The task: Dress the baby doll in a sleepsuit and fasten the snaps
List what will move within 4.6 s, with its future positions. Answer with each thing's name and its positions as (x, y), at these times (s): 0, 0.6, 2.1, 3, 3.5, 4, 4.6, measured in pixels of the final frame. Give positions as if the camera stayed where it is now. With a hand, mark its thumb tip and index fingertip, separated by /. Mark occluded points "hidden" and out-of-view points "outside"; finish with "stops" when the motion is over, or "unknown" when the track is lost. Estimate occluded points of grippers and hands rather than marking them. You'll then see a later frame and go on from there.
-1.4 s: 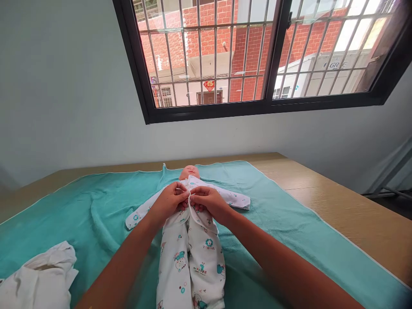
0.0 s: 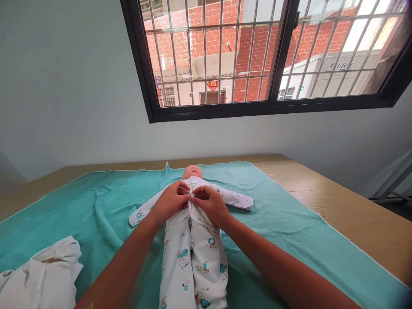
left hand: (192, 197)/(189, 191) (194, 197)/(190, 193) (194, 196)/(187, 203) (193, 199)/(188, 205) (194, 197)/(187, 205) (194, 199)/(189, 205) (197, 195)/(189, 201)
right hand: (191, 199)/(193, 195) (194, 200)/(193, 202) (197, 200)/(195, 202) (190, 204)/(196, 205) (191, 203)/(199, 206) (193, 203)/(202, 209) (192, 199)/(198, 208)

